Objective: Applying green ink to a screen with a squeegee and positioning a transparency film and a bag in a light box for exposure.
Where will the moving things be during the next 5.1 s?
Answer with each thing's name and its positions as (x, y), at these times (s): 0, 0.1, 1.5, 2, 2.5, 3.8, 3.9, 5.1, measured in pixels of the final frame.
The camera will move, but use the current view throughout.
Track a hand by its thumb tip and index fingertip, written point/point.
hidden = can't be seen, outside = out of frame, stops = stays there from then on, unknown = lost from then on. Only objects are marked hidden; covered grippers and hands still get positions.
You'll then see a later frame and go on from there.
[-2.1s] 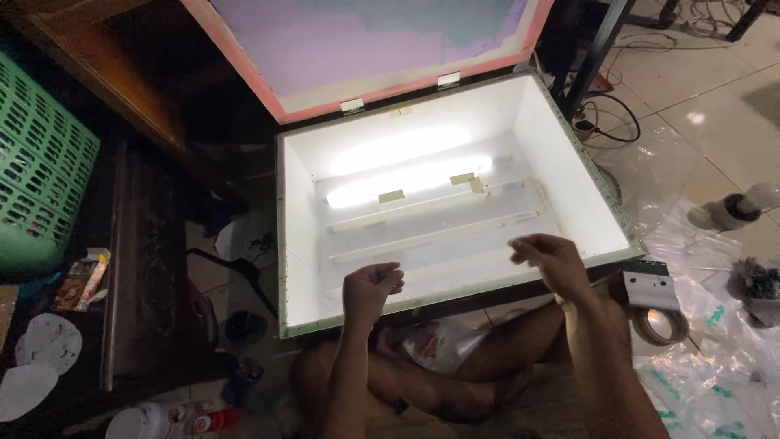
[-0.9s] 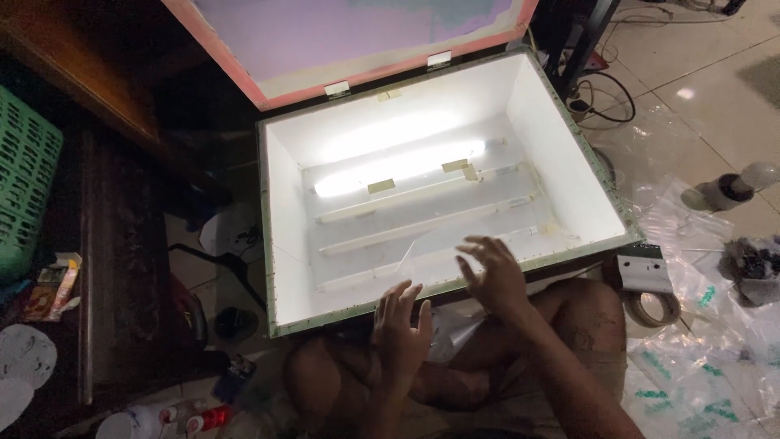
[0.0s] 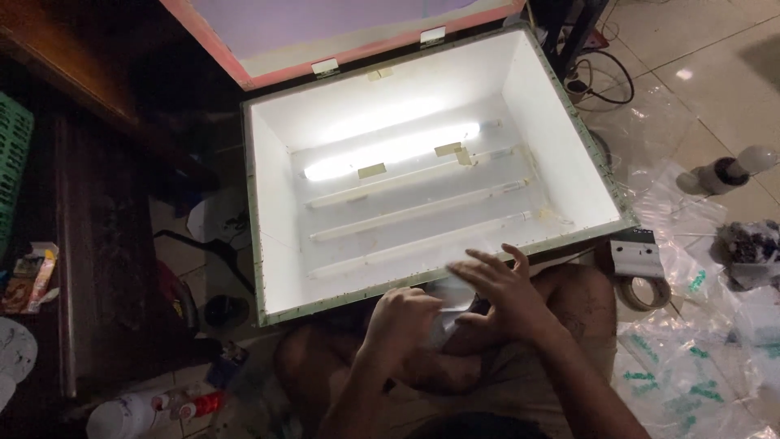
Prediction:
clear plastic bag: (450, 299) (450, 312) (421, 316) (428, 300) (431, 245) (431, 221) (428, 221) (418, 204)
left hand: (436, 311)/(441, 306) (435, 325)/(439, 325) (402, 304)/(408, 305) (406, 275)/(412, 273) (381, 266)/(393, 251) (455, 230)/(428, 198) (425, 220)/(394, 197) (379, 198)/(357, 184)
right hand: (457, 324)/(453, 263) (453, 324)/(439, 300) (449, 319)/(446, 316) (460, 309)/(449, 260) (498, 243)/(468, 227) (454, 222)/(452, 195) (456, 221)/(453, 195) (447, 187)/(456, 172)

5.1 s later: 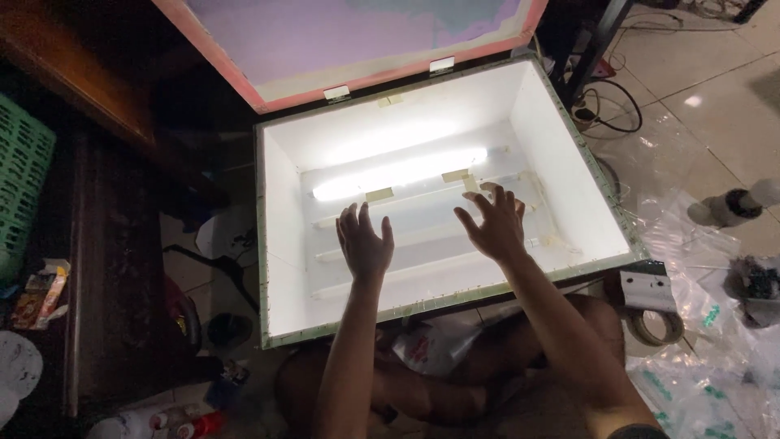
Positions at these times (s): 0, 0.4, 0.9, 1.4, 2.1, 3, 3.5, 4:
left hand: (389, 219)/(368, 204) (406, 229)/(388, 210) (409, 228)/(387, 206) (411, 227)/(384, 204) (412, 228)/(386, 204) (411, 228)/(385, 204) (410, 227)/(383, 203) (382, 223)/(365, 203)
right hand: (457, 210)/(466, 195) (452, 213)/(463, 199) (452, 211)/(464, 194) (453, 211)/(465, 192) (452, 211)/(464, 193) (451, 206)/(464, 185) (449, 207)/(465, 184) (451, 207)/(470, 178)

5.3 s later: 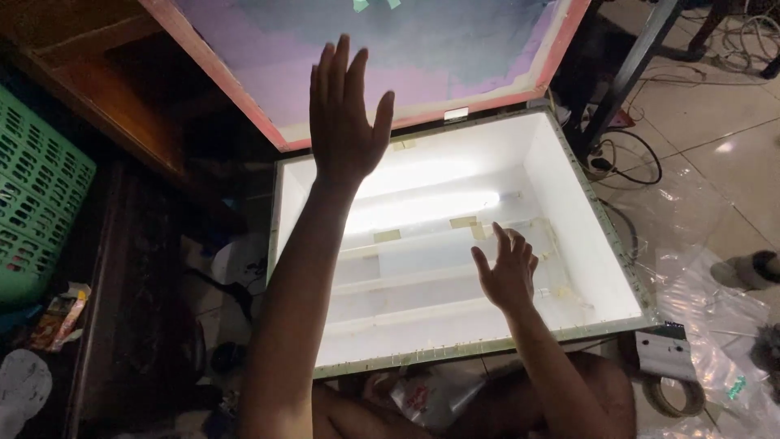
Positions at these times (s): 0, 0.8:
left hand: (389, 96)/(365, 56) outside

